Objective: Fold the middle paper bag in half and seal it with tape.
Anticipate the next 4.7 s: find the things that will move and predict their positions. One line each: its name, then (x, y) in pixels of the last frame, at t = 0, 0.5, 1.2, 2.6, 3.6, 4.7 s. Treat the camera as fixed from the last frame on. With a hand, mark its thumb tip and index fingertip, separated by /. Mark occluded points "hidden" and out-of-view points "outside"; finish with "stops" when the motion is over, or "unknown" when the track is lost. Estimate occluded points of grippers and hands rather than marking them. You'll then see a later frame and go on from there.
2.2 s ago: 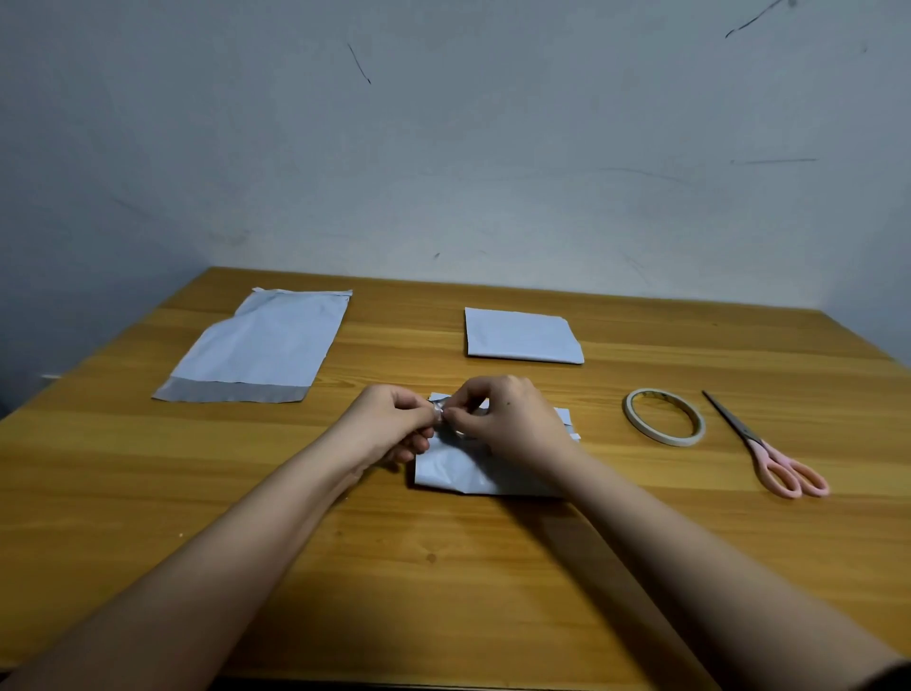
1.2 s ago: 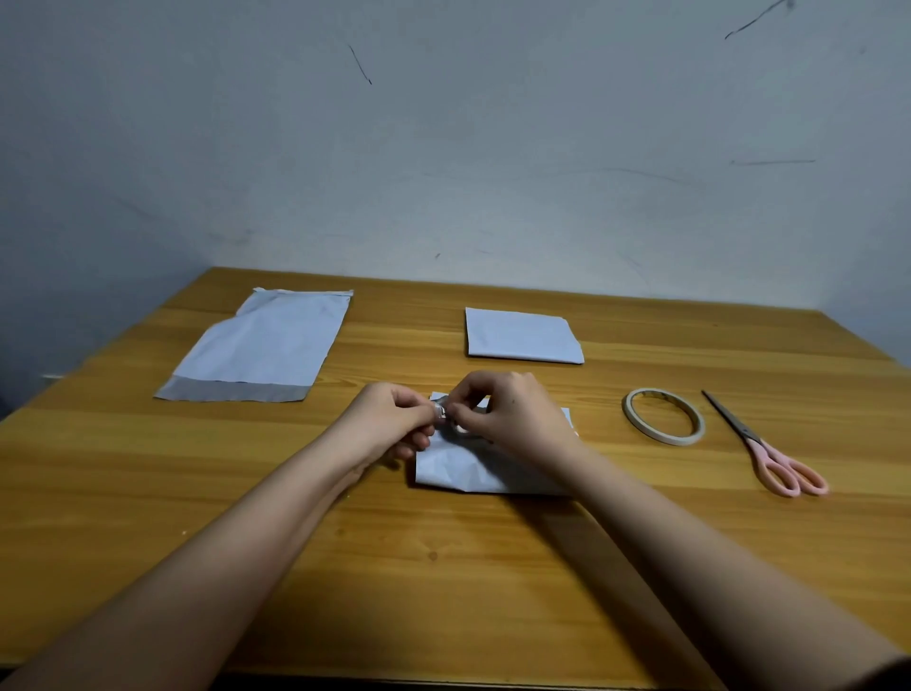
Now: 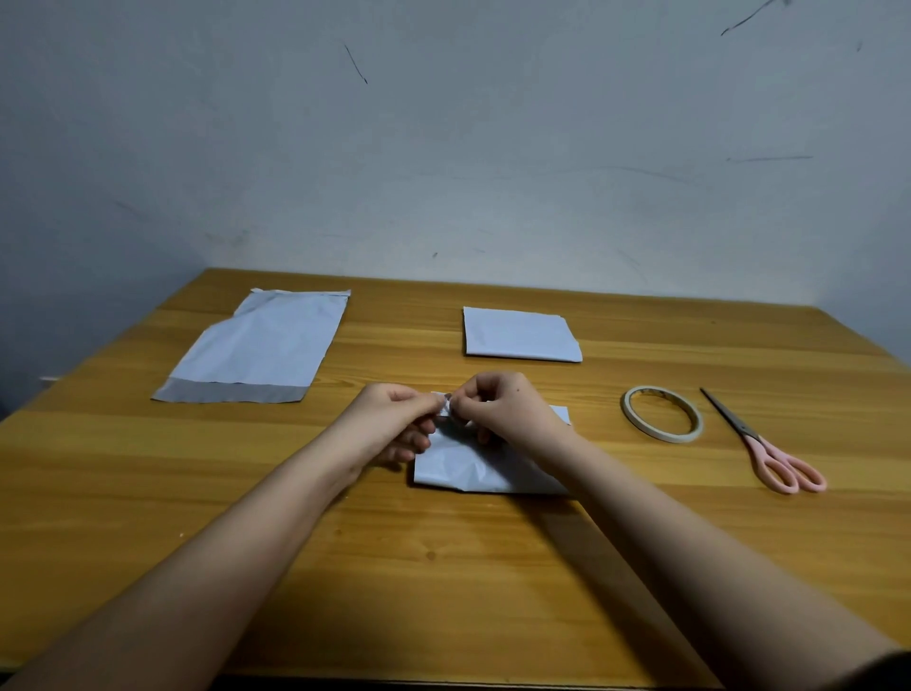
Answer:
white tape backing strip: hidden hidden (511, 390) (617, 407) hidden hidden
left hand: (446, 398)/(443, 414) (443, 410)/(442, 420) (433, 416)/(436, 431) (421, 423)/(433, 419) (424, 425)/(438, 421) (424, 412)/(419, 429)
right hand: (455, 404)/(457, 410) (440, 402)/(455, 409) (538, 384)/(528, 394) (649, 383)/(648, 384) (571, 409)/(579, 409) (578, 405)/(579, 417)

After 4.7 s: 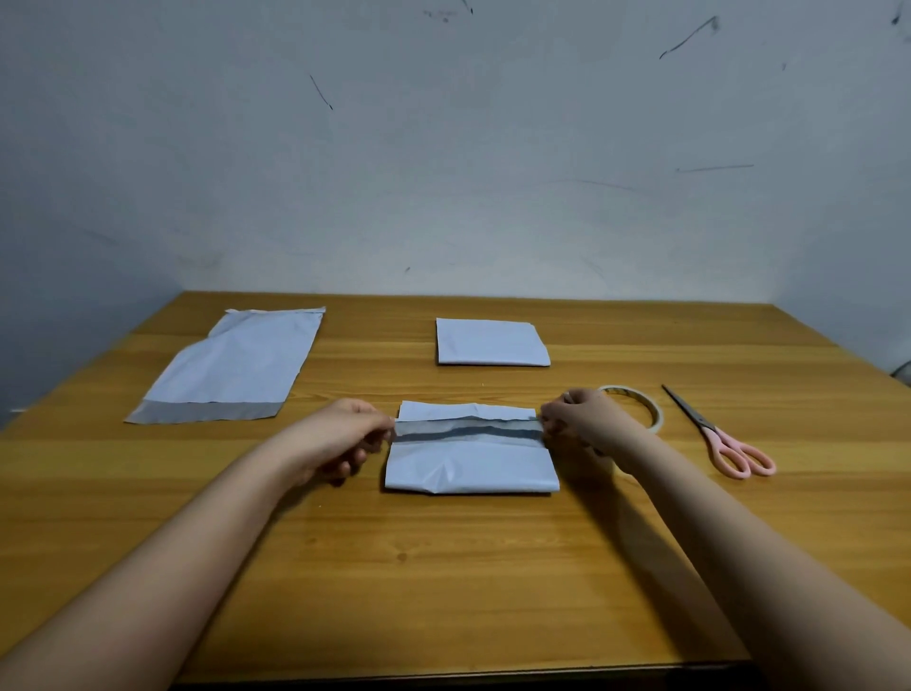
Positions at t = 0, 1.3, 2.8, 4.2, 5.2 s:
white tape backing strip: hidden (817, 362) outside hidden hidden
left hand: (393, 420)/(389, 436) (787, 399)/(781, 402) outside outside (555, 399)/(558, 386)
right hand: (542, 405)/(544, 418) (829, 312)/(784, 343) outside outside (564, 396)/(561, 398)

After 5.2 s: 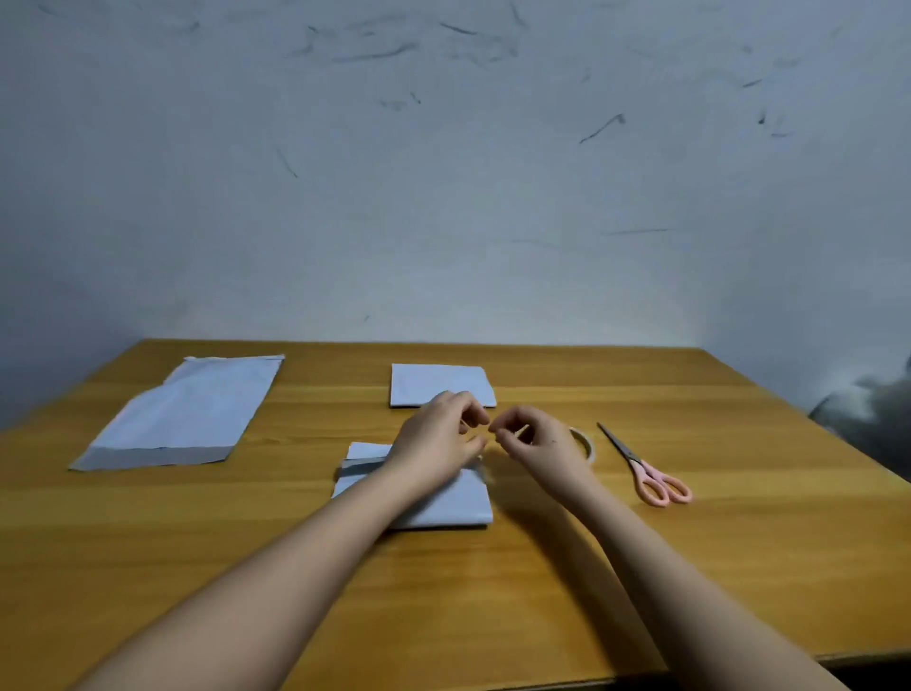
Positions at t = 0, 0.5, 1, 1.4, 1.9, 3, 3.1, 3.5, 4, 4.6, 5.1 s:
left hand: (488, 435)/(489, 423) (478, 450)/(481, 427) (481, 443)/(475, 443) (473, 440)/(472, 442) (477, 438)/(471, 442) (476, 432)/(473, 439) stops
right hand: (498, 432)/(493, 434) (476, 474)/(487, 446) (481, 460)/(489, 441) (475, 446)/(480, 443) (482, 439)/(483, 444) (490, 441)/(480, 437) (487, 440)/(483, 437) (493, 442)/(489, 441) (492, 448)/(494, 455) (494, 443)/(489, 446) (489, 439)/(484, 445)

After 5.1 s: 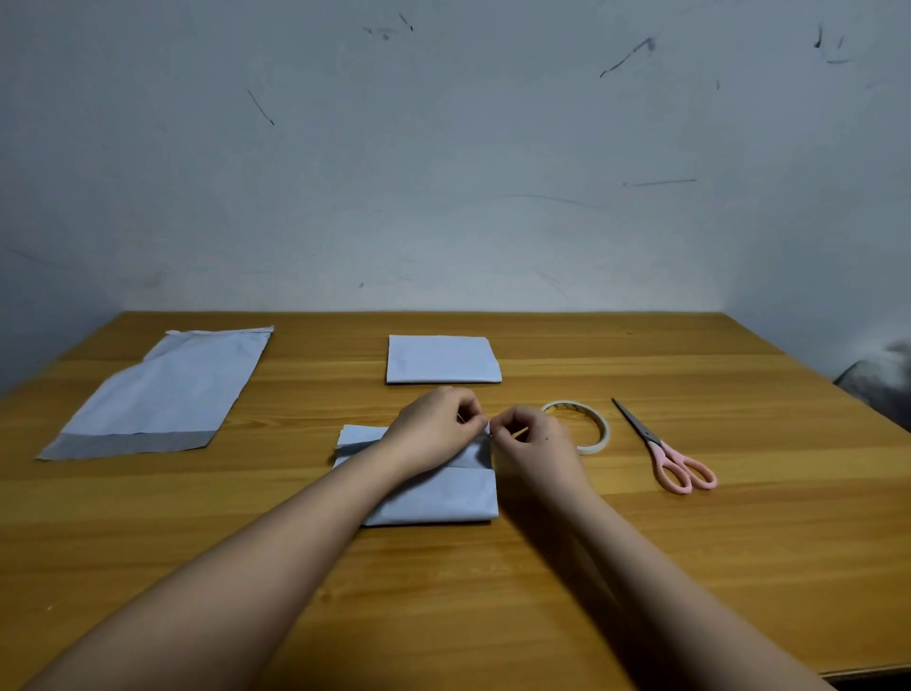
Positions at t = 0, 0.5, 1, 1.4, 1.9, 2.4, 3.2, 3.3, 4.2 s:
left hand: (485, 416)/(483, 426) (488, 417)/(484, 425) (478, 408)/(476, 428) (468, 394)/(456, 397) (381, 434)/(366, 398) (349, 425)/(341, 435) (346, 434)/(336, 452) (347, 433)/(337, 452) (351, 432)/(337, 443)
right hand: (493, 423)/(488, 429) (492, 423)/(480, 425) (484, 423)/(488, 434) (480, 418)/(482, 427) (479, 424)/(480, 437) (477, 419)/(479, 433) (475, 425)/(490, 445) (475, 426)/(491, 445) (464, 429)/(478, 435)

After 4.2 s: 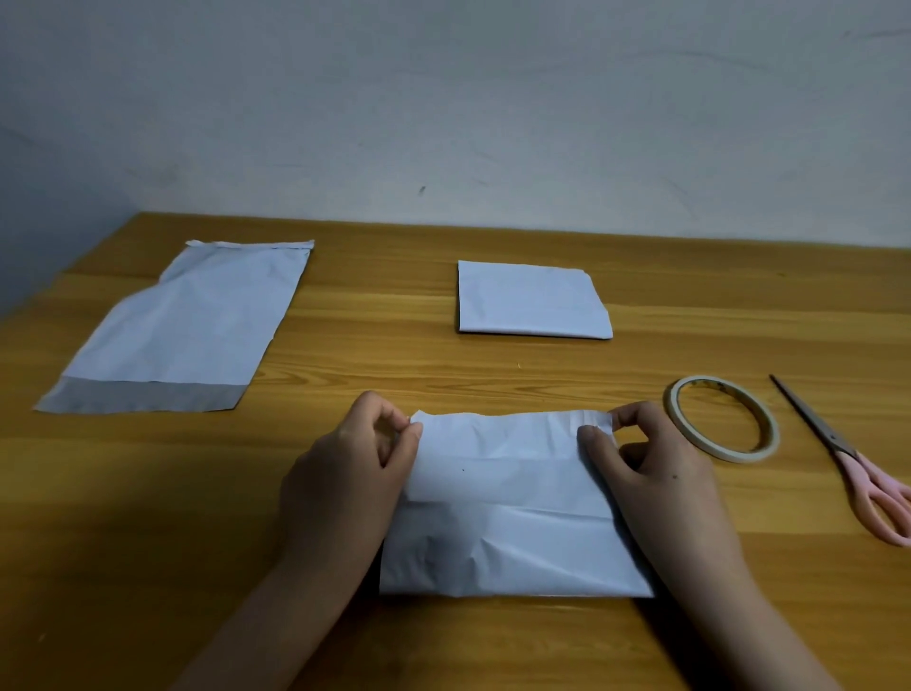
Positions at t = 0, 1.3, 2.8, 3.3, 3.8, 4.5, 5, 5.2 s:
folded white paper bag: (510, 503) (508, 506) (503, 507) (502, 504) (498, 508) (503, 509) (491, 509) (492, 511)
left hand: (421, 415)/(402, 428) (412, 440)/(410, 428) (504, 489)/(442, 408) (505, 487)/(454, 415) (464, 470)/(436, 413) (406, 489)/(419, 419) (426, 481)/(420, 425) (436, 491)/(419, 426)
right hand: (581, 425)/(600, 436) (576, 417)/(595, 444) (573, 420)/(591, 436) (584, 417)/(611, 431) (588, 392)/(571, 376) (404, 485)/(416, 426) (489, 471)/(527, 404) (495, 474)/(549, 405)

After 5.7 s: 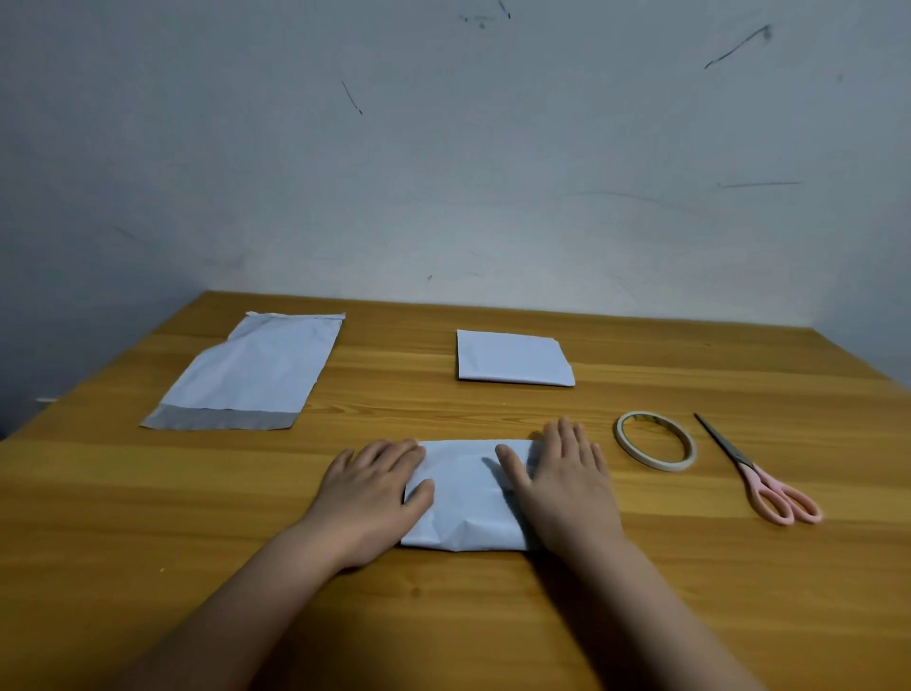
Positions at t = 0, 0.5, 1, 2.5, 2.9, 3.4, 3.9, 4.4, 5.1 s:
left hand: (433, 472)/(430, 437) (421, 467)/(432, 433) (432, 470)/(429, 441) (423, 494)/(401, 471) (420, 531)/(400, 494) (411, 526)/(397, 490) (410, 522)/(400, 493) (416, 528)/(406, 492) (478, 473)/(482, 437)
right hand: (500, 443)/(544, 410) (418, 460)/(417, 442) (441, 465)/(449, 432) (534, 464)/(563, 429) (565, 507)/(576, 490) (567, 513)/(565, 488) (566, 511)/(563, 488) (562, 519)/(563, 492) (490, 474)/(480, 437)

